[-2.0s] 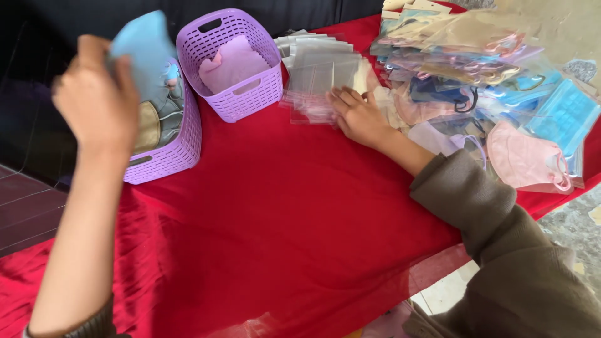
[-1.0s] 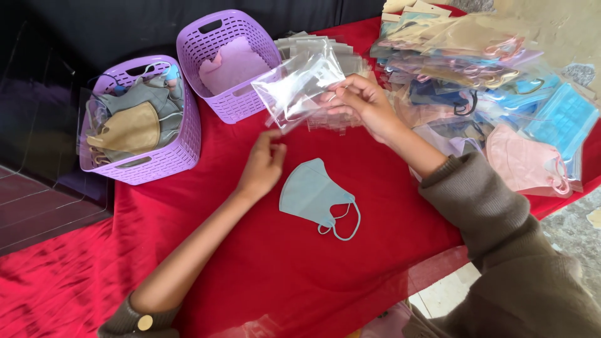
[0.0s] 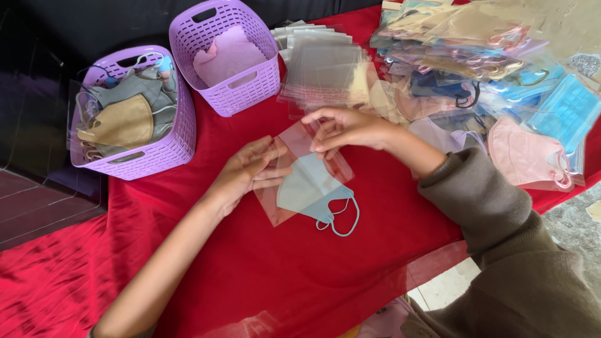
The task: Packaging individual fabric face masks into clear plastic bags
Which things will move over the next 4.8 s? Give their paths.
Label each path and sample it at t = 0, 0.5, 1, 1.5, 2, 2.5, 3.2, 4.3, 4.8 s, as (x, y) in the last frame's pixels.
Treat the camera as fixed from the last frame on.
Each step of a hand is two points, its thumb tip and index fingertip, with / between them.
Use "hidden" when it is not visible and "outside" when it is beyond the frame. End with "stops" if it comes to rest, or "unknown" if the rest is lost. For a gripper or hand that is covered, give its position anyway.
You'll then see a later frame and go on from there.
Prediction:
light blue fabric face mask: (310, 189) (310, 189) (310, 189) (310, 189) (318, 170) (332, 80) (309, 97) (303, 162) (296, 183)
clear plastic bag: (300, 173) (275, 213) (292, 228) (294, 209) (284, 200) (284, 185) (295, 197) (297, 197) (299, 193)
left hand: (267, 157)/(270, 138) (200, 138)/(276, 165) (258, 147)/(313, 183) (286, 182)/(307, 191) (274, 168)/(298, 170) (274, 166)/(284, 165) (272, 181)/(288, 155) (281, 176)/(291, 163) (281, 175)/(289, 165)
right hand: (319, 151)/(304, 122) (308, 181)/(288, 160) (312, 178)/(310, 176) (316, 171)/(293, 159) (319, 160)/(310, 145) (359, 57)/(362, 47) (331, 72)/(335, 66) (307, 123)/(291, 118) (290, 141)/(281, 127)

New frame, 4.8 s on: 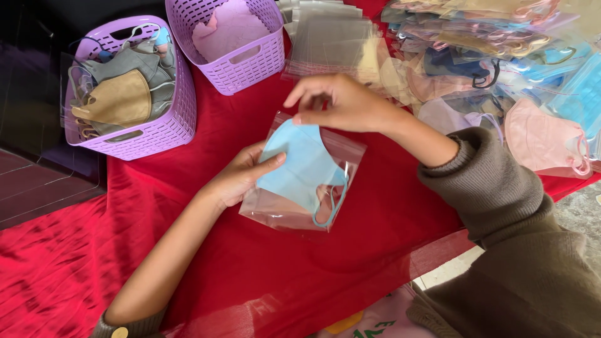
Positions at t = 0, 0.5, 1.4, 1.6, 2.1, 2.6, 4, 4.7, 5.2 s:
light blue fabric face mask: (300, 166) (297, 176) (281, 151) (281, 151) (281, 151) (403, 2) (520, 3) stops
clear plastic bag: (302, 177) (301, 175) (277, 145) (277, 145) (277, 145) (405, 6) (520, 5) stops
beige fabric face mask: (119, 100) (119, 100) (119, 100) (119, 100) (119, 100) (119, 100) (119, 100) (121, 91) (169, 24)
left hand: (284, 158)/(292, 148) (290, 150)/(296, 142) (248, 125)/(216, 98) (288, 151)/(267, 121) (288, 154)/(263, 128) (270, 145)/(248, 117) (244, 121)/(227, 85) (138, 109)/(138, 104) (172, 19)/(169, 22)
right hand: (295, 122)/(285, 106) (291, 133)/(288, 128) (288, 119)/(275, 92) (283, 153)/(275, 119) (294, 129)/(296, 105) outside (292, 152)/(276, 129) (294, 152)/(275, 126) (344, 122)/(318, 74)

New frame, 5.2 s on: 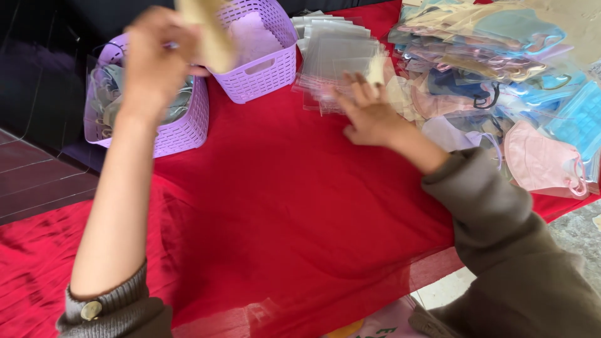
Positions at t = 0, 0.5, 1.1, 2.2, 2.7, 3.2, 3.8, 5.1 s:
beige fabric face mask: (207, 33) (315, 161) (316, 155) (316, 155) (316, 155) (316, 155) (327, 123) (388, 94)
clear plastic bag: hidden hidden (345, 92) (320, 151) (318, 196) (316, 196) (316, 186) (326, 186)
left hand: (201, 29)/(197, 31) (290, 156)/(284, 146) (289, 153)/(282, 148) (276, 124)/(336, 158) (282, 153)/(334, 168) (306, 182)/(321, 173) (310, 169)/(317, 170) (310, 181)/(325, 176)
right hand: (351, 132)/(329, 86) (383, 105)/(380, 109) (369, 91)/(371, 90) (347, 152)/(340, 143) (343, 156)/(344, 166) (311, 132)/(294, 120) (342, 102)/(337, 108) (393, 48)/(396, 58)

